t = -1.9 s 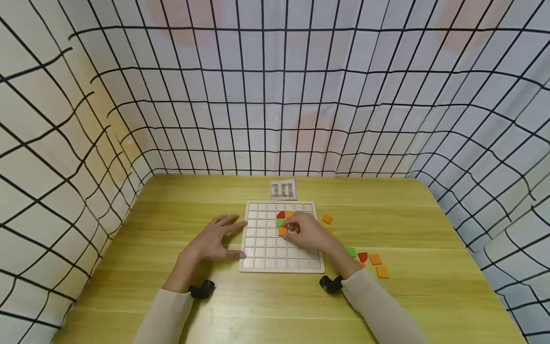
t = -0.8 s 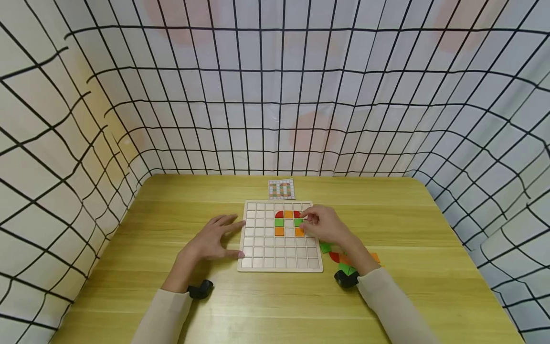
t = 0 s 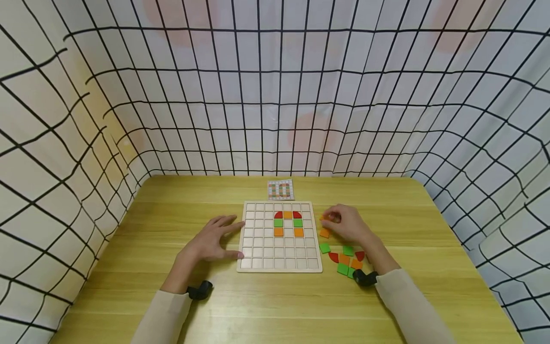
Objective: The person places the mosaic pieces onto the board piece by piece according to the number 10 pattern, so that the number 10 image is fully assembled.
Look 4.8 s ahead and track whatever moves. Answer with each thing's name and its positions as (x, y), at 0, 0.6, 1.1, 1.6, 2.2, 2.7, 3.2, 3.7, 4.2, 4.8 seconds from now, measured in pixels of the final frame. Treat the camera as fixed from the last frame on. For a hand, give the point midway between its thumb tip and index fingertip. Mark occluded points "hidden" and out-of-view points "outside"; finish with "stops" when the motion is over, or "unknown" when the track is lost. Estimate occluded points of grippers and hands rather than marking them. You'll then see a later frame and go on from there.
green square tile: (348, 250) (348, 250) (349, 244) (349, 243) (338, 236) (315, 239) (304, 241) stops
right hand: (326, 220) (346, 237) (351, 241) (352, 244) (341, 239) (318, 241) (307, 243) (304, 242) (315, 238) (325, 247)

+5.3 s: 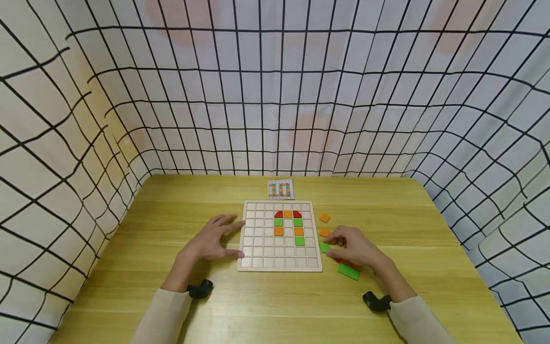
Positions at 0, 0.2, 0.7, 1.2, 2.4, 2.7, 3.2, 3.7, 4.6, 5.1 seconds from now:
green square tile: (325, 247) (326, 246) (318, 235) (294, 235) (277, 240) stops
red quarter-circle tile: (360, 255) (360, 255) (360, 255) (360, 255) (360, 255) (360, 255) hidden hidden (358, 252) (338, 243)
right hand: (328, 248) (329, 246) (322, 238) (298, 238) (285, 241) (291, 239) (329, 243) (354, 250) (360, 253) (340, 245)

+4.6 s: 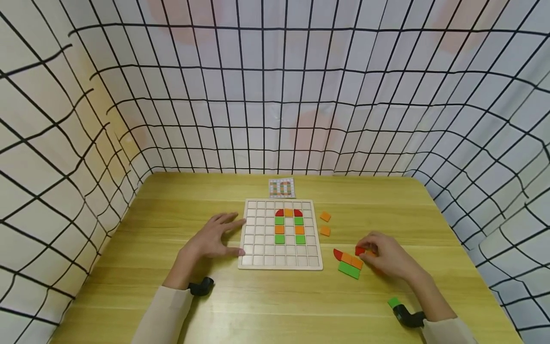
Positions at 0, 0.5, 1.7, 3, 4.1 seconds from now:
red quarter-circle tile: (359, 250) (340, 241) (301, 249) stops
red quarter-circle tile: (338, 254) (338, 254) hidden (338, 253) (310, 242)
right hand: (361, 251) (341, 243) (304, 249) (338, 254) (314, 244)

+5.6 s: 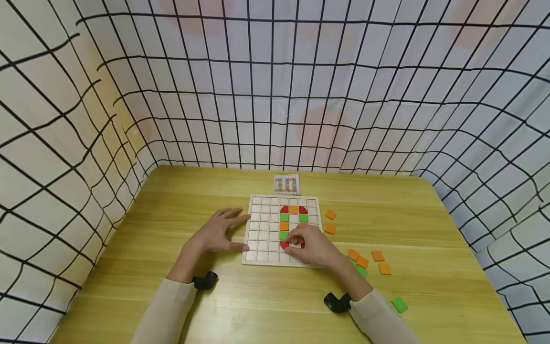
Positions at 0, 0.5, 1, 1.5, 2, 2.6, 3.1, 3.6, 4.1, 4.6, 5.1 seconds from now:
orange square tile: (331, 214) (331, 214) (331, 214) (332, 215) (327, 212) (289, 206) (258, 207) stops
right hand: (290, 247) (310, 231) (328, 214) (334, 216) (328, 213) (291, 208) (262, 208) (259, 208) (260, 208) (286, 211) (339, 229)

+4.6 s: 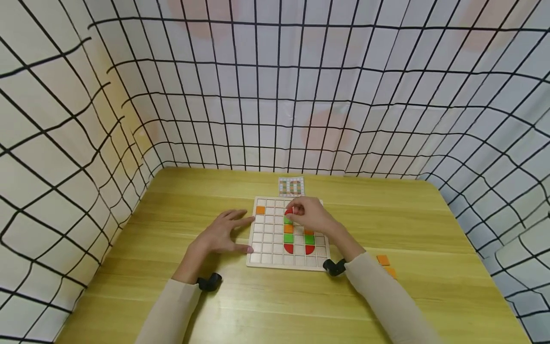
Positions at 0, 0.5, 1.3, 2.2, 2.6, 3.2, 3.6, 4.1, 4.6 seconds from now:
green square tile: (406, 310) (406, 310) (406, 310) (400, 297) (376, 265) (308, 213) (279, 208) (270, 209) (270, 210)
right hand: (291, 214) (343, 232) (397, 292) (402, 298) (379, 267) (312, 215) (282, 210) (273, 210) (274, 209)

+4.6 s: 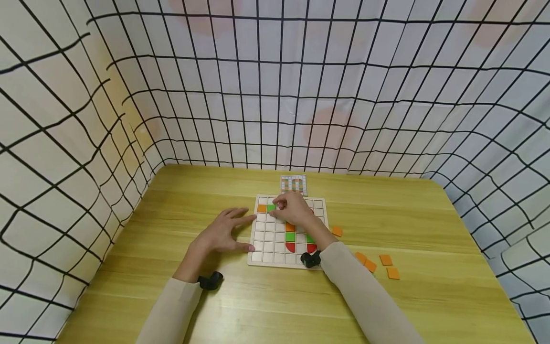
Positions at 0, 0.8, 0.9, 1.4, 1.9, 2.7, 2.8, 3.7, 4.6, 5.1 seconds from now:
orange square tile: (337, 231) (337, 231) (337, 231) (337, 231) (337, 229) (301, 209) (293, 210) (270, 216) stops
right hand: (275, 208) (325, 209) (330, 211) (341, 228) (341, 230) (304, 212) (298, 212) (274, 216) (300, 215) (337, 231)

